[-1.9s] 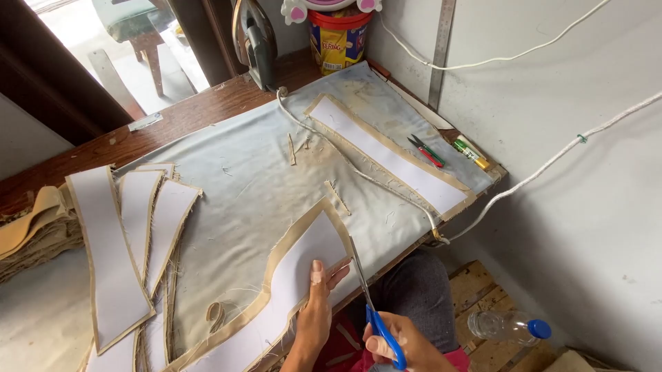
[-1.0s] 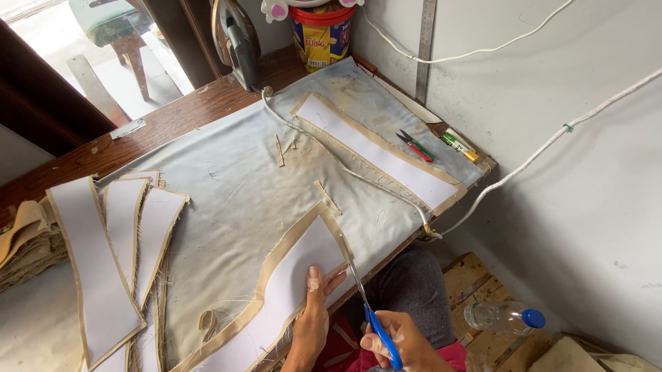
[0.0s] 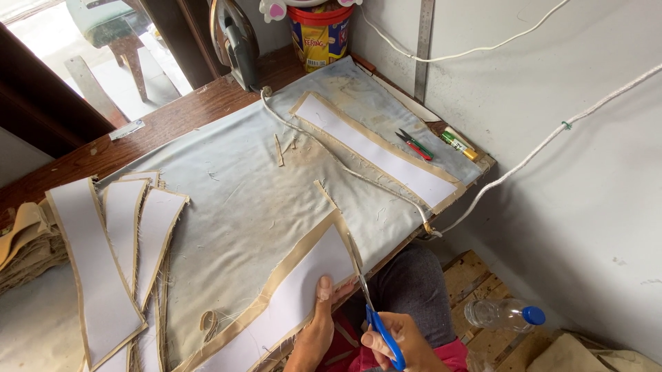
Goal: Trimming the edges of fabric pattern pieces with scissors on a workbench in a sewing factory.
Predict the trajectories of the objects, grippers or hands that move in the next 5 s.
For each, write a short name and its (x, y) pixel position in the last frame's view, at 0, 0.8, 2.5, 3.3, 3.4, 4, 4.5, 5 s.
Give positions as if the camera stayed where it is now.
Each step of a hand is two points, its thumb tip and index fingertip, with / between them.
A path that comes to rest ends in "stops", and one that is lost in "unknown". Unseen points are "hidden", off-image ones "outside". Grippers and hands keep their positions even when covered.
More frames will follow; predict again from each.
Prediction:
blue-handled scissors: (369, 304) (370, 305) (384, 308) (350, 328) (351, 334) (350, 326) (349, 332) (350, 324)
white and beige fabric pattern piece: (277, 312) (283, 309) (212, 184) (253, 220) (250, 219) (241, 224) stops
left hand: (328, 284)/(323, 266) (336, 289)/(343, 279) (240, 204)/(228, 183) (285, 280)/(289, 276) (280, 277)/(290, 273) (266, 282)/(278, 267) (272, 279)/(289, 264) (275, 280)/(287, 268)
right hand: (362, 335)/(374, 342) (362, 337)/(373, 344) (377, 337)/(381, 344) (351, 366)/(366, 367) (354, 370)/(371, 369) (350, 359)/(366, 361) (348, 363)/(356, 365) (348, 355)/(356, 360)

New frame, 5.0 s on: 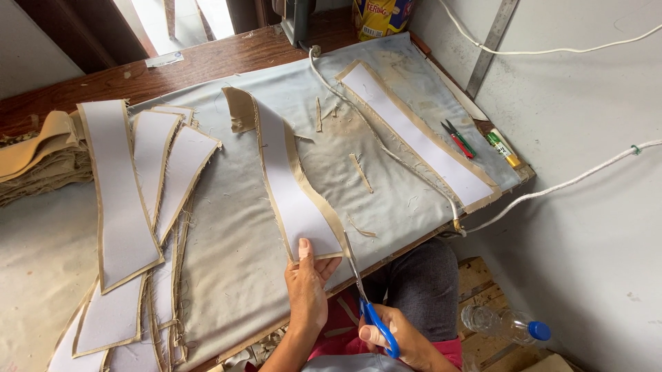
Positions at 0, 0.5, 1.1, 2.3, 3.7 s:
blue-handled scissors: (365, 300) (368, 296) (385, 276) (370, 269) (397, 285)
white and beige fabric pattern piece: (280, 176) (284, 173) (286, 202) (295, 216) (208, 8)
left hand: (303, 240)/(313, 232) (309, 238)/(318, 229) (335, 216)/(347, 216) (334, 230)/(333, 228) (243, 16)/outside
right hand: (360, 327)/(364, 334) (361, 325)/(376, 331) (376, 306)/(375, 310) (354, 288)/(361, 307) (383, 305)/(383, 316)

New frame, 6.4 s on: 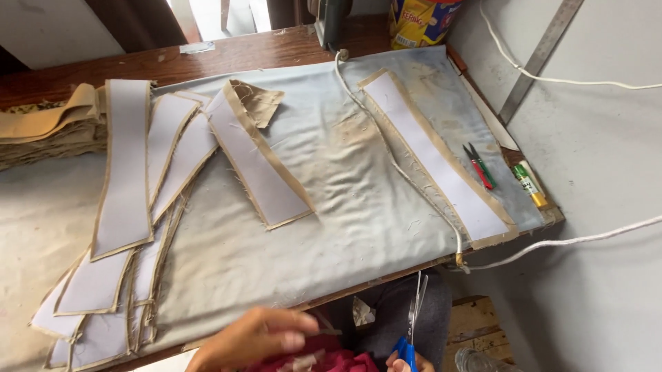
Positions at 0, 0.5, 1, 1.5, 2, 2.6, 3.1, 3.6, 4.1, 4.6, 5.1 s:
blue-handled scissors: hidden hidden (401, 336) (379, 353) (345, 354) (382, 341) (382, 338) (388, 334) (385, 371) outside (398, 340)
white and beige fabric pattern piece: (248, 153) (248, 153) (248, 153) (267, 206) (280, 205) (268, 48) (305, 180) (305, 180) (333, 204) (332, 203) (327, 191)
left hand: (300, 335)/(314, 327) (262, 214)/(246, 195) (270, 200)/(239, 185) (294, 272)/(288, 250) (291, 294)/(302, 270) (234, 21)/(209, 57) (271, 282)/(253, 259) (280, 273)/(262, 258) (353, 302)/(352, 311) (350, 303)/(349, 291) (323, 273)/(314, 288)

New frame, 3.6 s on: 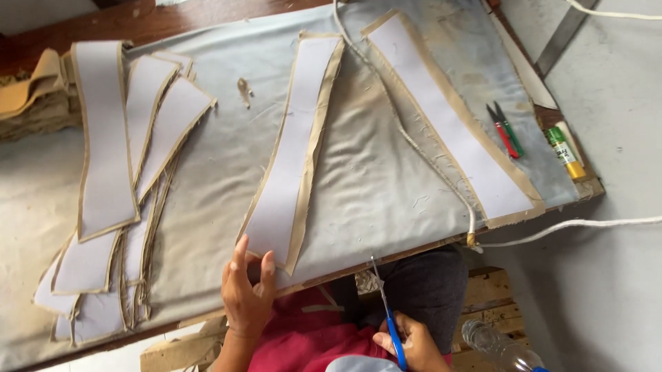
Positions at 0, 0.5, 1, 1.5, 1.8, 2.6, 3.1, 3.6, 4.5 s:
blue-handled scissors: (388, 312) (381, 351) (390, 359) (394, 324) (391, 315) (376, 345) (376, 356) (368, 350) (379, 347)
white and beige fabric pattern piece: (294, 153) (325, 180) (323, 180) (319, 166) (315, 167) (320, 178) (320, 169) (316, 172) (315, 174)
left hand: (267, 257)/(245, 242) (344, 289)/(343, 298) (339, 290)/(340, 277) (312, 258)/(302, 274) (310, 261)/(304, 268) (327, 294)/(337, 287) (330, 288)/(344, 269) stops
right hand: (375, 336)/(381, 336) outside outside (386, 363)/(388, 358) (382, 355)/(384, 349) outside outside outside outside

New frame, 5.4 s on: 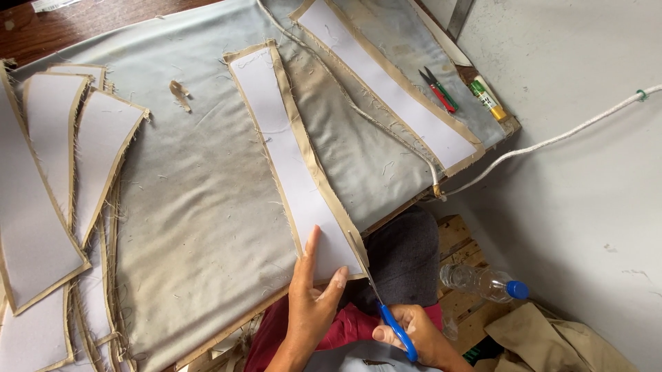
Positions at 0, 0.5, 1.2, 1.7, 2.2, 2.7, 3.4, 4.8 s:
blue-handled scissors: (379, 300) (378, 300) (370, 298) (369, 296) (367, 292) (366, 291) (366, 292) (354, 296)
white and beige fabric pattern piece: (290, 163) (289, 165) (298, 177) (299, 177) (300, 186) (302, 187) (304, 187) (287, 220)
left hand: (343, 271)/(315, 229) (332, 261)/(318, 231) (336, 274)/(318, 232) (328, 263)/(316, 228) (331, 277)/(316, 229) (330, 277)/(317, 229) (335, 274)/(320, 227) (313, 280)/(286, 226)
right hand: (369, 330)/(400, 333) (369, 329)/(399, 337) (360, 326)/(391, 332) (362, 327)/(390, 333) (360, 322)/(346, 315) (360, 320)/(340, 303) (355, 318)/(378, 332) (346, 331)/(377, 333)

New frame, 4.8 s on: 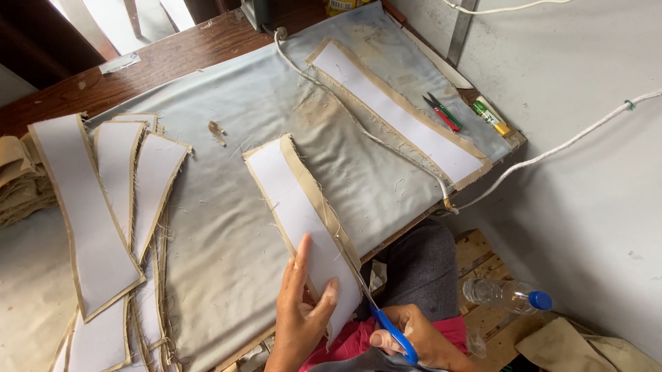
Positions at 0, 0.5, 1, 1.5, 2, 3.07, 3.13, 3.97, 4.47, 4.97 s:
blue-handled scissors: (372, 304) (371, 301) (370, 301) (372, 299) (371, 302) (375, 300) (373, 301) (356, 211) (329, 194) (327, 192)
white and beige fabric pattern piece: (307, 232) (305, 219) (313, 229) (315, 229) (315, 224) (324, 225) (322, 225) (316, 165) (303, 183) (302, 181)
left hand: (333, 285)/(307, 237) (327, 272)/(309, 235) (338, 287)/(319, 242) (339, 287)/(321, 240) (334, 264)/(313, 220) (338, 263)/(323, 224) (333, 261)/(322, 223) (322, 185)/(298, 115) (298, 158)/(294, 120) (297, 159)/(286, 120)
right hand: (366, 337)/(396, 340) (368, 335)/(391, 340) (363, 331)/(378, 336) (361, 327)/(386, 346) (366, 333)/(384, 342) (368, 327)/(390, 342) (364, 329)/(386, 340) (343, 237)/(377, 239) (320, 217)/(338, 227) (314, 213)/(334, 225)

